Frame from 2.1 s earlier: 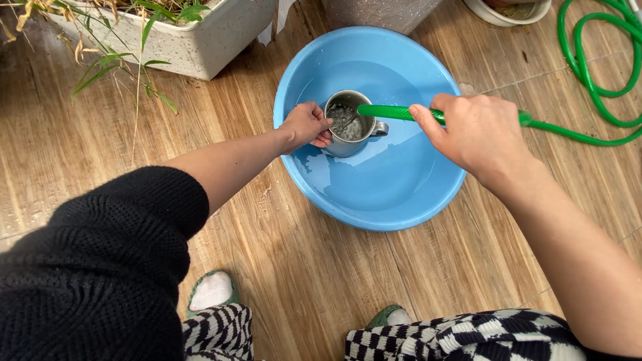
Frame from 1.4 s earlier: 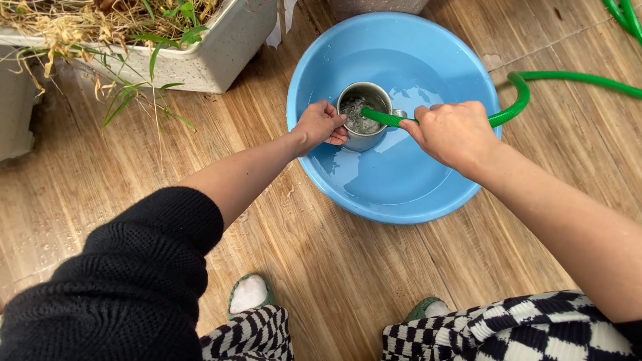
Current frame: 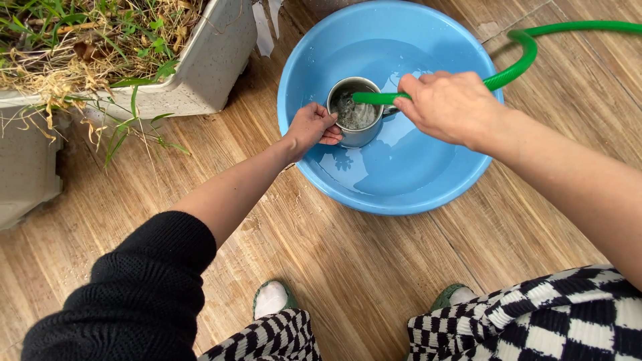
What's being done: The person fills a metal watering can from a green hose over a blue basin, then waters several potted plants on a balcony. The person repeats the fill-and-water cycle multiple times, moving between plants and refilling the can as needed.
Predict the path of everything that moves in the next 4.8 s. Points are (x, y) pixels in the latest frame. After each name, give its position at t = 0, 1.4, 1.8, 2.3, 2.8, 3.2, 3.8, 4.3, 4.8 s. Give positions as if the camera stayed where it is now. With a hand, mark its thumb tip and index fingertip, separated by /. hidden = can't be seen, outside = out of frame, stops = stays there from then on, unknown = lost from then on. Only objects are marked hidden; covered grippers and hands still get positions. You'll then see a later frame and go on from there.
metal watering can: (355, 111) (354, 113) (355, 113) (354, 113) (353, 111) (351, 86) (340, 45) outside hidden
left hand: (336, 113)/(330, 118) (335, 115)/(327, 119) (335, 114)/(328, 118) (344, 115)/(333, 131) (341, 125)/(334, 123) (339, 105)/(315, 95) (324, 61)/(316, 63) (347, 23)/(310, 23) unknown
right hand: (402, 101)/(416, 98) (402, 84)/(426, 82) (404, 85)/(427, 83) (403, 87)/(429, 86) (400, 94)/(425, 92) (406, 101)/(430, 97) (397, 133)/(396, 119) (409, 2)/(421, 17) unknown

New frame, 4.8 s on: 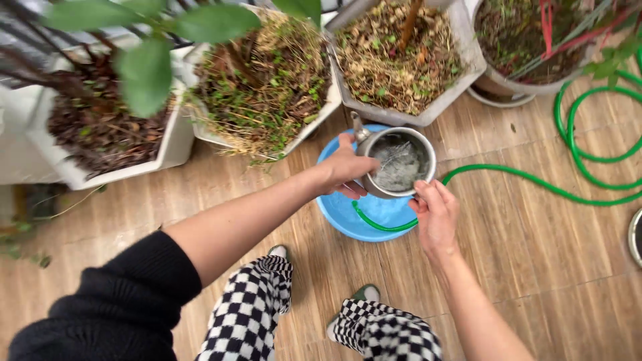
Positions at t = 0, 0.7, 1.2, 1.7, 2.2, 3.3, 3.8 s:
right hand: (416, 183)/(421, 195) outside unknown

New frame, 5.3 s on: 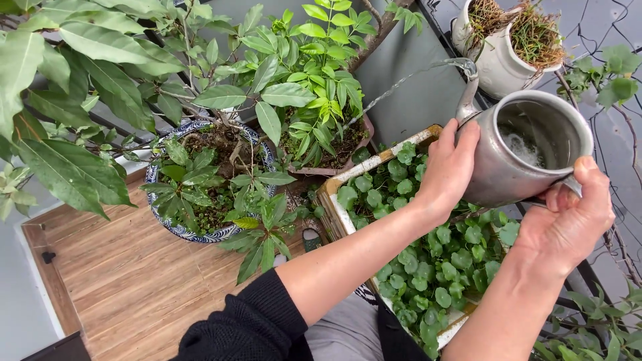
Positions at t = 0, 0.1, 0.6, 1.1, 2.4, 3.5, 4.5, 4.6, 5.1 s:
metal watering can: (522, 148) (525, 154) (531, 164) (517, 167) (509, 178) (529, 147) (480, 73) (473, 68) (455, 62)
left hand: (470, 122)/(455, 118) (471, 128)/(456, 124) (475, 138)/(459, 133) (455, 148)/(444, 138) (445, 166)/(433, 153) (479, 119)/(466, 122) (325, 49)/(310, 60) (334, 54)/(327, 55) (333, 55)/(327, 60)
right hand: (579, 168)/(584, 167) (582, 173)/(584, 178) (590, 183)/(591, 186) (577, 184)/(577, 190) (575, 190)/(574, 208) (588, 157)/(584, 183) (543, 61)/(549, 106) (537, 52)/(549, 98) (515, 35)/(535, 70)

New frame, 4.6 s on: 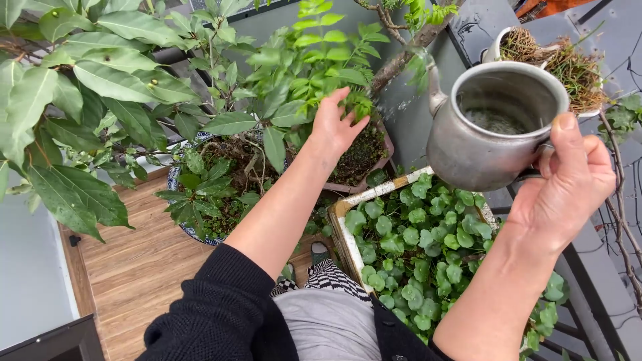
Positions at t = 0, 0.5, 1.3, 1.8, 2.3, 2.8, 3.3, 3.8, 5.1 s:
metal watering can: (492, 126) (469, 123) (494, 105) (510, 118) (483, 123) (461, 132) (460, 147) (465, 176) (515, 234)
left hand: (349, 92)/(343, 89) (348, 92)/(343, 93) (338, 79)/(330, 77) (336, 75)/(326, 76) (339, 84)/(327, 82) (353, 98)/(351, 96) (334, 87)/(332, 88) (326, 90)/(323, 98) (332, 101)/(320, 99)
right hand: (564, 121)/(574, 171) (538, 104)/(557, 145) (581, 86)/(584, 140) (591, 101)/(591, 153) (557, 103)/(566, 156) (551, 106)/(569, 154) (543, 121)/(559, 165) (542, 160)/(556, 203) (597, 235)/(605, 285)

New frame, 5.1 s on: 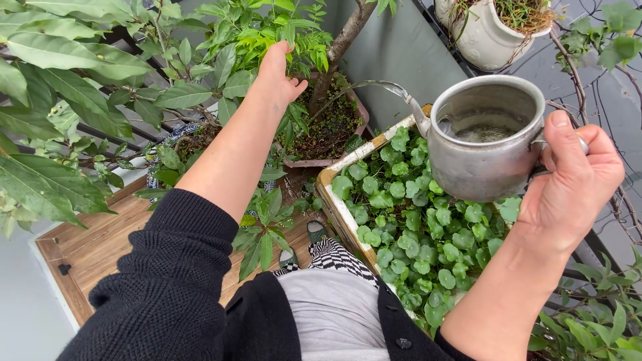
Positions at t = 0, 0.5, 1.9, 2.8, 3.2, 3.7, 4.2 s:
metal watering can: (483, 138) (486, 154) (546, 180) (528, 176) (538, 164) (511, 102) (464, 50)
right hand: (555, 117)/(568, 161) (557, 136)/(572, 177) (629, 173)/(639, 221) (609, 166)/(625, 210) (622, 151)/(633, 197) (592, 72)/(588, 119) (529, 7)/(530, 45)

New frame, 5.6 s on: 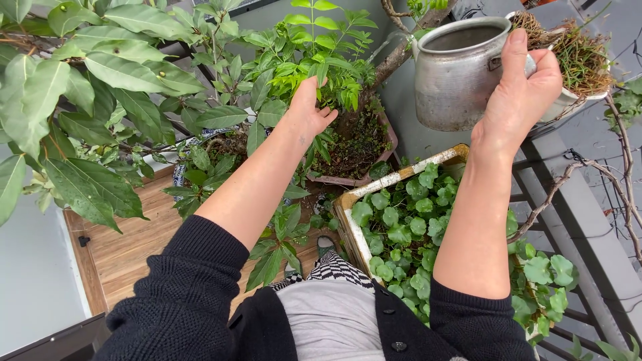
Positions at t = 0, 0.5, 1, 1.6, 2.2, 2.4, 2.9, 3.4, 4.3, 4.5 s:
metal watering can: (461, 75) (467, 91) (510, 135) (533, 181) (502, 198) (491, 200) (506, 217) (544, 231) (487, 215) (475, 205)
left hand: (325, 83)/(319, 82) (328, 84)/(317, 86) (329, 92)/(324, 92) (328, 98)/(322, 95) (329, 103)/(327, 99) (330, 102)/(324, 100) stops
right hand: (523, 33)/(520, 76) (529, 53)/(529, 96) (571, 107)/(570, 147) (601, 163)/(597, 204) (572, 183)/(577, 228) (559, 184)/(568, 230) (578, 205)/(586, 249) (621, 216)/(627, 268) (547, 193)/(561, 242) (530, 181)/(546, 233)

